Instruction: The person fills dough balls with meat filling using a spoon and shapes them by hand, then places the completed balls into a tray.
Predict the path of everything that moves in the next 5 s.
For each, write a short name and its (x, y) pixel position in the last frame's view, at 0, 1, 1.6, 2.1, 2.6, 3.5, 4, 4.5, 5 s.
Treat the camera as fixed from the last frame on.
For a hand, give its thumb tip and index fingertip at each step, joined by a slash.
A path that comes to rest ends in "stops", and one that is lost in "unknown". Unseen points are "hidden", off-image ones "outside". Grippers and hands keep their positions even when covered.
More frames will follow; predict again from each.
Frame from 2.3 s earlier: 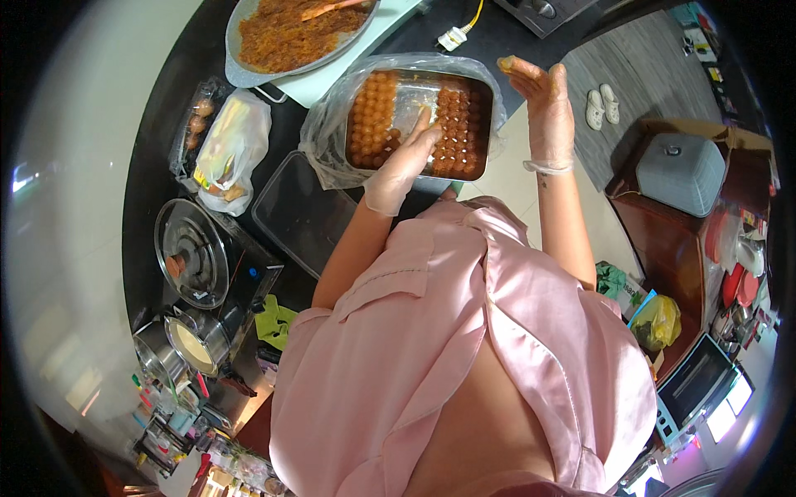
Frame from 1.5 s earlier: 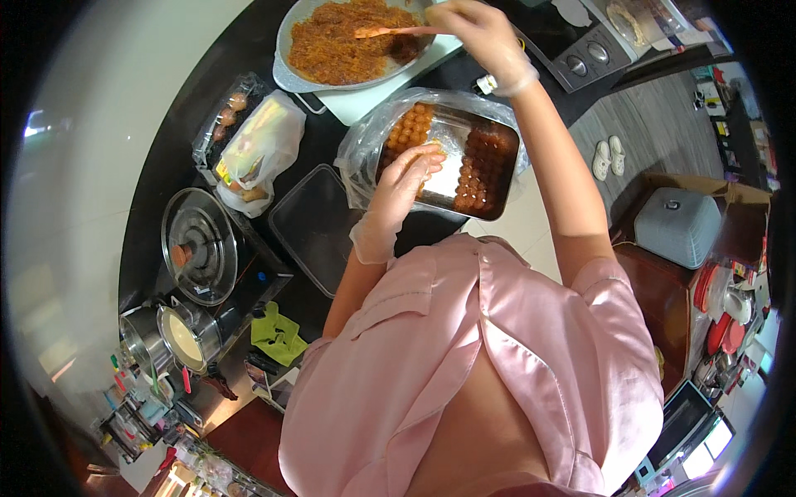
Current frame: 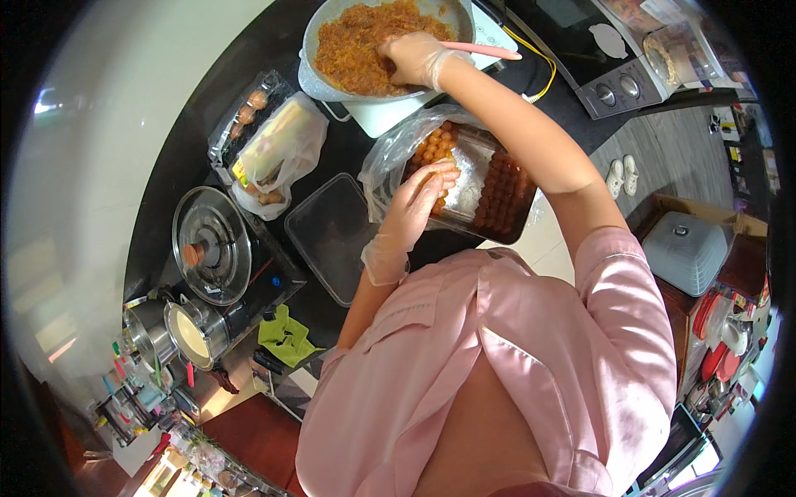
ball of orange-brown filling: hidden hidden hidden (386, 53) (390, 41) (389, 47) (390, 47) (390, 44) (385, 35)
left hand: (436, 175)/(450, 165) (430, 173)/(445, 165) (432, 171)/(449, 164) (430, 169)/(447, 162) (395, 52)/(375, 39) (374, 38)/(388, 30) (372, 39)/(392, 31) (373, 37)/(388, 32) (373, 38)/(385, 31)
right hand: (396, 73)/(393, 60) (388, 79)/(390, 68) (383, 80)/(387, 68) (383, 48)/(391, 49) (403, 22)/(395, 35) (395, 52)/(386, 37) (397, 54)/(388, 27) (401, 42)/(396, 23) (394, 38)/(392, 29)

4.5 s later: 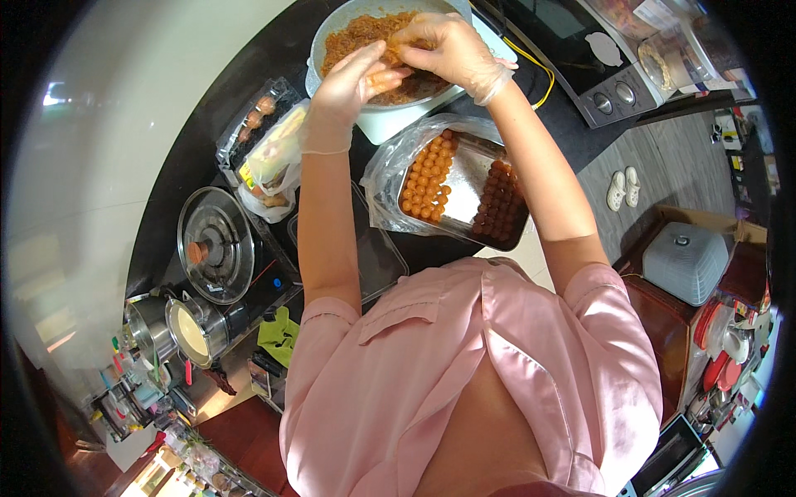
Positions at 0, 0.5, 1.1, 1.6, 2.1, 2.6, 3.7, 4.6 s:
ball of orange-brown filling: (389, 56) (386, 47) (365, 57) (368, 55) (373, 53) (341, 59) (347, 54) (468, 136)
left hand: (373, 49)/(389, 44) (374, 50)/(385, 43) (347, 59)/(355, 47) (349, 60)/(358, 44) (360, 56)/(363, 48) (317, 57)/(331, 49) (317, 56)/(332, 46) (444, 152)/(447, 130)
right hand: (400, 54)/(395, 36) (393, 50)/(392, 41) (428, 39)/(434, 33) (389, 45)/(390, 47) (383, 40)/(386, 35) (379, 75)/(373, 53) (385, 38)/(386, 36) (474, 149)/(474, 128)

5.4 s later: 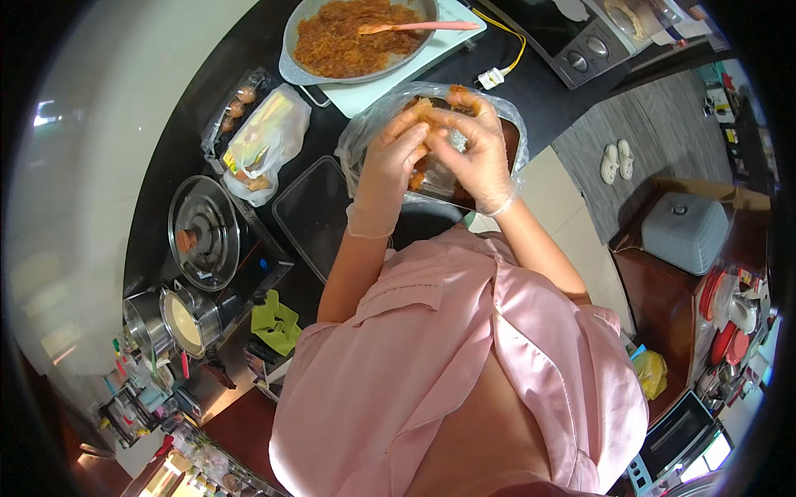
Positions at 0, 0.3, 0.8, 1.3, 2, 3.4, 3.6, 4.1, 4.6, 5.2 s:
ball of orange-brown filling: (423, 113) (405, 129) (397, 141) (400, 130) (426, 116) (434, 117) (434, 116) hidden hidden hidden
left hand: (415, 127)/(426, 107) (387, 133)/(400, 116) (385, 146)/(399, 132) (379, 125)/(401, 113) (384, 116)/(431, 106) (419, 119)/(432, 106) (415, 122)/(431, 109) (361, 118)/(433, 102) (339, 122)/(410, 99) (360, 121)/(435, 110)
right hand: (437, 136)/(432, 111) (420, 68)/(399, 48) (356, 27)/(337, 6) (381, 2)/(356, 7) (425, 142)/(428, 104) (445, 136)/(442, 112) (448, 131)/(440, 112) (424, 153)/(419, 113) (422, 176)/(415, 119) (416, 187)/(411, 123)

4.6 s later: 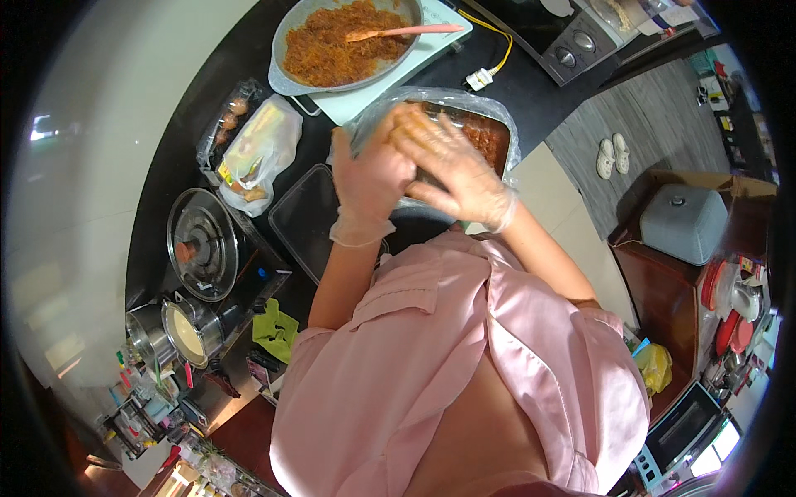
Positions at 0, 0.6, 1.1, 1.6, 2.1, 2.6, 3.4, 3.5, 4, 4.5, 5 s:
ball of orange-brown filling: hidden hidden hidden (413, 133) (427, 132) (433, 131) hidden hidden hidden hidden (431, 132)
left hand: (329, 129)/(398, 104) (350, 127)/(424, 113) (333, 128)/(410, 107) (394, 124)/(428, 110) (412, 130)/(431, 113) (384, 124)/(435, 115) (360, 128)/(435, 124) (346, 121)/(430, 108) (350, 123)/(439, 112) (349, 122)/(425, 110) (396, 122)/(433, 111)
right hand: (413, 180)/(404, 123) (407, 191)/(400, 128) (413, 179)/(405, 121) (419, 143)/(409, 103) (423, 146)/(415, 115) (460, 114)/(427, 90) (413, 174)/(408, 116) (418, 167)/(418, 108) (413, 167)/(412, 105) (410, 179)/(402, 121) (429, 147)/(424, 119)

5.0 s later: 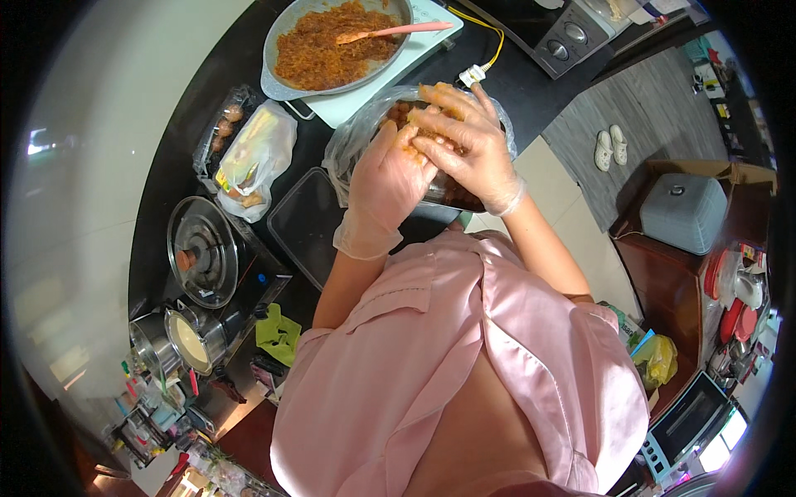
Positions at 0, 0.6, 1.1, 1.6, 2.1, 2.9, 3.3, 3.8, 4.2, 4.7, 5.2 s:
ball of orange-brown filling: (423, 132) (430, 134) (428, 141) (426, 147) (424, 152) hidden hidden hidden hidden hidden hidden
left hand: (387, 124)/(424, 110) (380, 123)/(436, 114) (345, 123)/(416, 109) (343, 127)/(418, 114) (413, 139)/(423, 125) (438, 164)/(431, 162) (424, 154)/(430, 146) (375, 145)/(399, 132) (365, 142)/(388, 128) (361, 133)/(388, 122) (313, 28)/(314, 23)
right hand: (421, 148)/(415, 119) (432, 112)/(425, 82) (413, 167)/(404, 122) (421, 172)/(414, 118) (563, 94)/(501, 71) (562, 98)/(503, 85) (441, 32)/(432, 25) (328, 13)/(330, 6) (321, 25)/(319, 21) outside/(317, 7) outside/(334, 6)

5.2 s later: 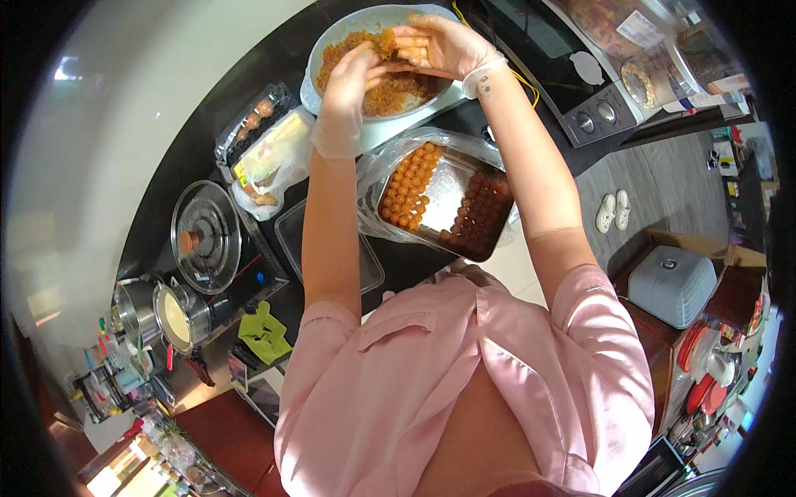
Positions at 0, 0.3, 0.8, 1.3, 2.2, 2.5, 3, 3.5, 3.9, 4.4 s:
ball of orange-brown filling: (384, 43) (396, 48) (372, 61) (366, 50) (361, 62) (356, 70) (367, 74) (393, 99) (417, 134) (439, 163)
left hand: (367, 51)/(369, 45) (381, 50)/(388, 47) (357, 60)/(371, 55) (347, 61)/(359, 56) (347, 64)/(354, 56) (342, 65)/(360, 55) (340, 72)/(368, 63) (375, 92)/(396, 79) (398, 134)/(420, 124) (420, 159)/(443, 152)
right hand: (413, 20)/(392, 34) (397, 41)/(388, 52) (391, 41)/(373, 50) (377, 35)/(360, 50) (373, 66)/(371, 42) (366, 76)/(364, 55) (371, 81)/(375, 62) (393, 107)/(394, 82) (419, 158)/(418, 130) (438, 178)/(434, 148)

